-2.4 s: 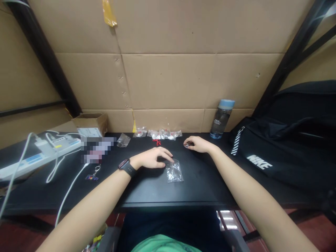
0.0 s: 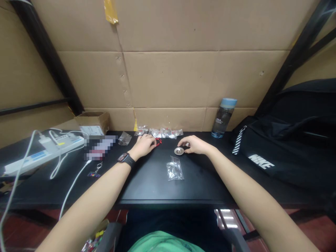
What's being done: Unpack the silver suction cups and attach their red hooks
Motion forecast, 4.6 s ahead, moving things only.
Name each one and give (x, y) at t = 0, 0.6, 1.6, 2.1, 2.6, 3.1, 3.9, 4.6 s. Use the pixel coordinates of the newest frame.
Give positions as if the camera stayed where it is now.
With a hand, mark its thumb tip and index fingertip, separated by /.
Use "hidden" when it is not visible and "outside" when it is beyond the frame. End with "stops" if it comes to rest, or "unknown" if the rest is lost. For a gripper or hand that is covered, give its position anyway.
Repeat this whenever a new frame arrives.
small red hook: (158, 143) (163, 145) (164, 147) stops
left hand: (156, 145)/(155, 146) (161, 146)/(160, 146) (165, 147)/(165, 147) (167, 150)/(165, 149) (167, 153)/(164, 151) (167, 150)/(164, 149) stops
right hand: (187, 151)/(178, 147) (180, 157)/(175, 149) (178, 148)/(174, 146) (178, 154)/(173, 144) (178, 154)/(174, 144) (177, 154)/(174, 145) (176, 155)/(173, 141) (176, 155)/(173, 145)

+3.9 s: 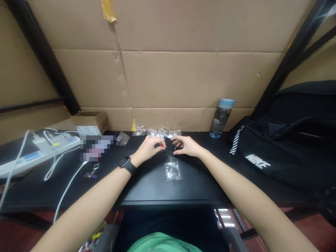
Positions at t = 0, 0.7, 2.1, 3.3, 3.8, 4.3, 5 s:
silver suction cup: (175, 147) (175, 147) (172, 145) (171, 143) (171, 143) (169, 143) (169, 138)
right hand: (175, 155)/(171, 141) (174, 155)/(172, 145) (171, 156)/(168, 138) (167, 152)/(168, 137) (168, 152)/(167, 137) (169, 153)/(164, 136) (167, 154)/(167, 133)

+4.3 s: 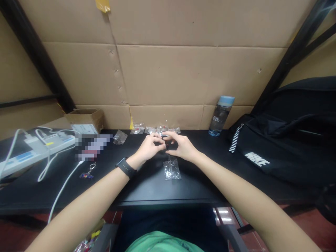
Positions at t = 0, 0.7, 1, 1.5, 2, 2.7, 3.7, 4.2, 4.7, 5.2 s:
left hand: (165, 146)/(166, 145) (166, 144)/(167, 146) (167, 144)/(167, 145) (166, 143)/(165, 143) (166, 144)/(166, 143) (165, 145)/(165, 145) (167, 147)/(166, 136) (168, 148)/(169, 140) (167, 148)/(168, 140) (166, 151)/(167, 146)
right hand: (167, 152)/(162, 134) (165, 153)/(166, 132) (166, 144)/(167, 132) (167, 143)/(168, 132) (166, 145)/(167, 133) (165, 154)/(164, 134) (169, 143)/(168, 142) (169, 142)/(167, 140) (173, 141)/(172, 141) (172, 144)/(171, 145)

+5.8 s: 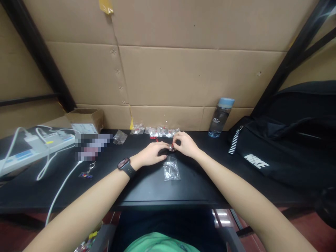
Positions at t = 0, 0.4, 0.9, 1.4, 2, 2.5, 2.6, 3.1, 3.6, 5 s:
silver suction cup: hidden hidden hidden hidden hidden (187, 137) (187, 137) (184, 136) (184, 140) (179, 146)
left hand: (167, 156)/(173, 150) (166, 157)/(172, 151) (167, 158)/(174, 150) (168, 158)/(174, 150) (163, 152)/(166, 147) (157, 146)/(158, 137) (155, 146)/(157, 137) (158, 146)/(158, 144) (153, 145)/(155, 146) (158, 144)/(160, 146)
right hand: (174, 144)/(174, 145) (174, 144)/(174, 145) (182, 147)/(175, 147) (185, 147)/(179, 140) (186, 145)/(181, 140) (189, 137)/(184, 135) (190, 138)/(186, 136) (187, 136)/(186, 136) (186, 141)/(182, 138) (181, 148)/(178, 144)

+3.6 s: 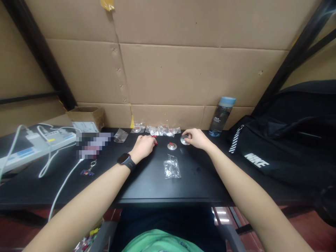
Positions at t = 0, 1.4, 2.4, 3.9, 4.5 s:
silver suction cup: (185, 139) (180, 145) (178, 145) stops
small red hook: (155, 141) (159, 143) (160, 144) (163, 146) (164, 146)
left hand: (153, 143)/(156, 145) (159, 143)/(161, 145) (159, 144)/(161, 146) (165, 149)/(165, 147) (166, 147)/(166, 147)
right hand: (186, 139)/(183, 137) (181, 146)/(178, 143) (177, 151)/(172, 146) stops

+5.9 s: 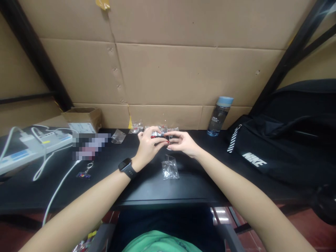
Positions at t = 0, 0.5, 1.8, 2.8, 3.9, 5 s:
small red hook: (167, 143) (167, 143) (165, 144) (164, 143) (164, 144) (164, 158)
left hand: (166, 141)/(166, 141) (167, 141)/(166, 141) (164, 144)/(165, 143) (163, 143)/(163, 144) (163, 144)/(164, 146) (163, 160)/(165, 160)

